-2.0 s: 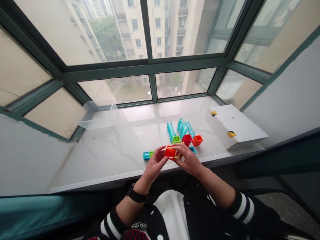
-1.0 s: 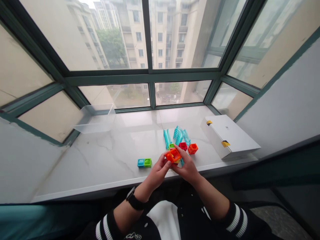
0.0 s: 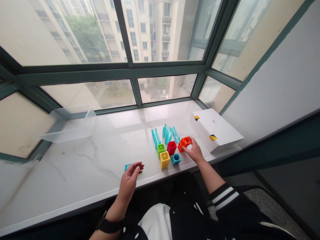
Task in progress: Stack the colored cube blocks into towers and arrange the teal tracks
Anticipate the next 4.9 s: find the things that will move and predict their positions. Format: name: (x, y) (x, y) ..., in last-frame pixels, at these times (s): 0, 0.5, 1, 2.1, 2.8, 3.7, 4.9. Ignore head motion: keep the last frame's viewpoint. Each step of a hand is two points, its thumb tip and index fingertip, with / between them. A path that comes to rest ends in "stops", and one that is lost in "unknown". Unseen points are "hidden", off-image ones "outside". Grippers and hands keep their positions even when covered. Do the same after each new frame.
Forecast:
green cube block: (136, 167) (136, 167) (136, 167) (137, 168) (144, 161) (159, 155) (155, 159)
left hand: (140, 166)/(141, 163) (133, 170)/(134, 168) (134, 172)/(135, 169) (134, 172)/(135, 161) (142, 167)/(141, 157) (142, 169)/(144, 159) (153, 164)/(152, 155)
right hand: (184, 147)/(187, 137) (182, 148)/(185, 139) (182, 148)/(185, 138) (184, 151)/(189, 139) (166, 160)/(163, 149) (165, 161)/(164, 150) (160, 165)/(155, 153)

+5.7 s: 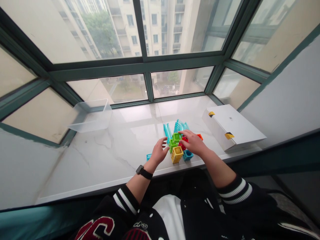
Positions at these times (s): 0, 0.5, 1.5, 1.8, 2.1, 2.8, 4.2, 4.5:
left hand: (169, 147)/(168, 138) (171, 147)/(170, 137) (170, 147)/(171, 139) (170, 147)/(171, 139) (171, 147)/(171, 139) (158, 149)/(159, 143) (151, 162)/(149, 155) (151, 163)/(149, 155)

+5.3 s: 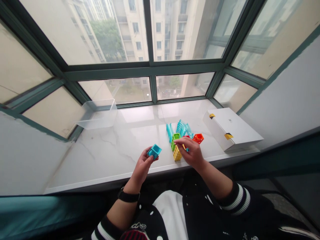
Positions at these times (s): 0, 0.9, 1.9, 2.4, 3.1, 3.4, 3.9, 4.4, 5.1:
blue cube block: (155, 151) (162, 155) (172, 147) (200, 143) (194, 149) stops
left hand: (153, 155)/(152, 147) (158, 159)/(158, 147) (166, 155)/(164, 144) (153, 158)/(151, 153) stops
right hand: (179, 144)/(175, 143) (164, 161)/(163, 150) (171, 153)/(171, 138) (196, 149)/(202, 137) (191, 153)/(195, 143) (190, 153)/(192, 144) (186, 155)/(192, 146) stops

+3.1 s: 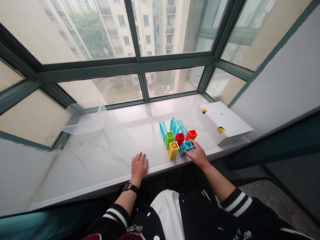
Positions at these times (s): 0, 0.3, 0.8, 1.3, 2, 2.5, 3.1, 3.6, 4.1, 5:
right hand: (186, 150)/(188, 140) (184, 151)/(186, 141) (181, 152)/(186, 142) (182, 151)/(185, 145) (182, 152)/(185, 144) (182, 151)/(185, 144) (182, 151)/(184, 144) (197, 148)/(201, 138) (177, 159)/(174, 153) (161, 172)/(156, 165)

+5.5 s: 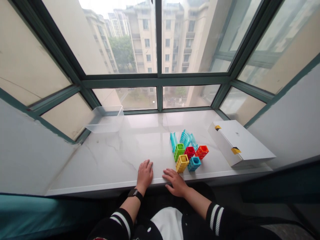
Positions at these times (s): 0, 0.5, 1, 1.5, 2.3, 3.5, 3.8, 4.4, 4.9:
yellow cube block: (182, 164) (182, 164) (182, 164) (182, 165) (163, 166) (158, 157) (161, 157) (158, 154) (159, 154)
yellow cube block: (181, 167) (181, 167) (181, 167) (181, 168) (156, 166) (147, 158) (146, 158) (146, 155) (146, 154)
left hand: (150, 168)/(153, 163) (151, 168)/(152, 171) (152, 168)/(151, 174) (151, 168)/(152, 172) (154, 171)/(153, 163) (144, 162)/(144, 154) (143, 165)/(141, 155) (143, 165)/(145, 155) (139, 168)/(137, 157)
right hand: (167, 186)/(162, 177) (161, 184)/(154, 181) (185, 162)/(181, 157) (183, 164)/(178, 154) (165, 170)/(162, 162) (161, 160)/(160, 152) (162, 162)/(162, 153) (160, 160)/(160, 150) (160, 165)/(164, 157)

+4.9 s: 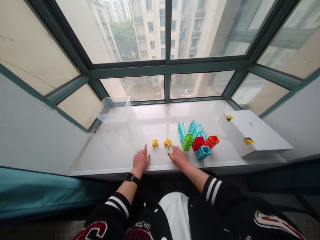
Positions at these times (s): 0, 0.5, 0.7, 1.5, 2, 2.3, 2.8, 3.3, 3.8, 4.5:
blue cube block: (206, 151) (204, 151) (204, 150) (180, 160) (184, 158) (185, 161) (183, 163) (180, 161) (171, 152) (160, 132)
blue cube block: (202, 154) (201, 154) (200, 154) (172, 161) (162, 153) stops
blue cube block: (198, 157) (198, 157) (198, 157) hidden hidden hidden hidden hidden (145, 145) (145, 145)
left hand: (148, 155)/(146, 145) (149, 162)/(149, 153) (153, 163)/(154, 154) (173, 165)/(173, 155) (162, 156)/(161, 149) (162, 156)/(161, 147) (147, 140)/(146, 138) (150, 139)/(148, 136) (168, 155)/(172, 148) (160, 135)/(158, 127)
right hand: (169, 153)/(172, 146) (202, 151)/(201, 143) (203, 154)/(201, 147) (182, 166)/(179, 154) (186, 163)/(184, 155) (187, 166)/(185, 158) (185, 169)/(183, 160) (183, 168)/(181, 158) (181, 165)/(178, 153) (189, 143)/(186, 131)

